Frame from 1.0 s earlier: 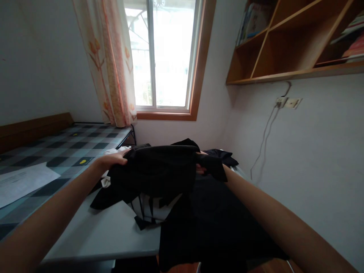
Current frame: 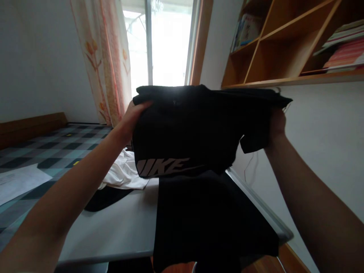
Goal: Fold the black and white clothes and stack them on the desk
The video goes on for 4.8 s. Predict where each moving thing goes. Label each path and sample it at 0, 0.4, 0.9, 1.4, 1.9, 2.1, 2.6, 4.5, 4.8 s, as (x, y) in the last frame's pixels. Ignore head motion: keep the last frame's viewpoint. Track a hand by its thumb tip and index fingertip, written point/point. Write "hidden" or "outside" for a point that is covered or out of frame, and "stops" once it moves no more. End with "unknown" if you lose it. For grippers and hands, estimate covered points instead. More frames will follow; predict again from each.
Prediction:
black Nike T-shirt: (191, 136) (197, 197) (195, 198) (193, 199) (192, 187) (191, 177) (188, 187) (197, 190) (196, 188)
left hand: (150, 101)/(152, 99) (162, 152)/(160, 145) (171, 159)/(171, 156) (168, 160)/(171, 159) (171, 149)/(174, 150) (170, 133)/(173, 133) (164, 153)/(166, 146) unknown

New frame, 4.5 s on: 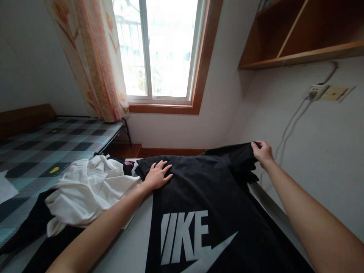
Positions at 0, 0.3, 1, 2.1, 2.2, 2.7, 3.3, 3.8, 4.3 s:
black Nike T-shirt: (205, 209) (205, 209) (202, 208) (204, 216) (204, 217) (210, 230) (217, 235) (217, 245) (221, 247)
right hand: (252, 144)/(251, 143) (257, 162)/(261, 158) (214, 155)/(216, 155) (220, 203)/(215, 189) (235, 200)/(228, 187) (258, 216)/(260, 226) (283, 228)/(277, 234) (284, 269)/outside outside

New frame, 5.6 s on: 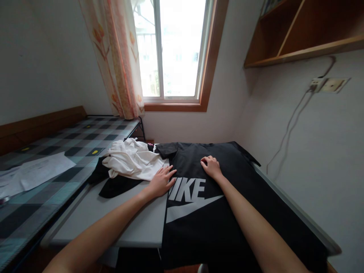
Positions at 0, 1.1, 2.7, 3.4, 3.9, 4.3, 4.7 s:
white T-shirt: (134, 161) (133, 160) (151, 166) (166, 173) (168, 161) (166, 168) (168, 170)
left hand: (175, 179)/(177, 171) (153, 149)/(149, 141) (195, 172)/(203, 162) (172, 157)/(171, 152) (158, 132)/(158, 133) (159, 129)/(160, 139) (162, 163)/(164, 157)

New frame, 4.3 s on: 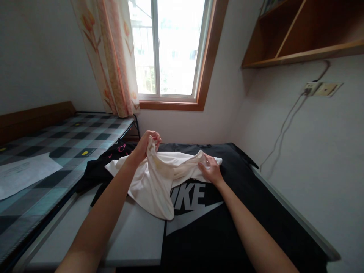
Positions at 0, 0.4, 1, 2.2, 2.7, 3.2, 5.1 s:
white T-shirt: (165, 174) (166, 175) (167, 174) (172, 176) (164, 185) (161, 177) (132, 164)
left hand: (157, 132)/(159, 142) (160, 168)/(162, 160) (165, 158)/(161, 157) (176, 162)/(174, 160) (149, 182)/(150, 169) (136, 162)/(136, 161) (98, 173)/(107, 160)
right hand: (200, 163)/(202, 155) (202, 163)/(202, 163) (211, 156)/(207, 157) (203, 122)/(202, 130) (193, 180)/(202, 179) (191, 155)/(190, 155) (185, 143)/(180, 139)

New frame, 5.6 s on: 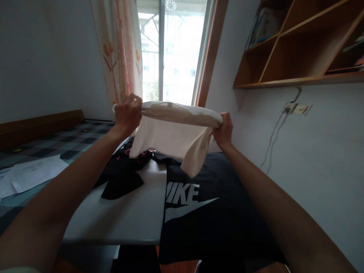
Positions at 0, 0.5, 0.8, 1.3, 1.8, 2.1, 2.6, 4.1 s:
white T-shirt: (173, 133) (212, 152) (208, 196) (203, 194) (203, 192) (201, 186) (201, 184) (200, 182)
left hand: (138, 106)/(140, 104) (175, 115)/(175, 113) (177, 151)/(175, 147) (181, 154)/(180, 157) (179, 157)/(177, 158) (176, 144)/(177, 146) (181, 146)/(177, 146) (162, 147)/(160, 146)
right hand: (215, 124)/(215, 120) (264, 111)/(264, 108) unknown

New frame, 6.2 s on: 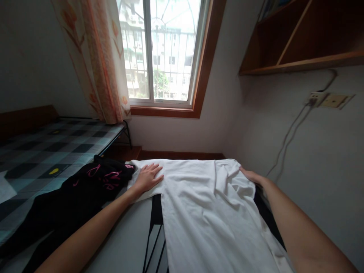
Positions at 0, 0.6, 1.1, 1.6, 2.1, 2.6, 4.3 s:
white T-shirt: (210, 212) (209, 210) (208, 210) (212, 227) (223, 256) (229, 270) (222, 270)
left hand: (163, 176)/(162, 168) (163, 176)/(163, 168) (160, 173)/(160, 166) (155, 177)/(158, 173) (169, 220)/(169, 210) outside/(194, 255) (141, 225)/(144, 207)

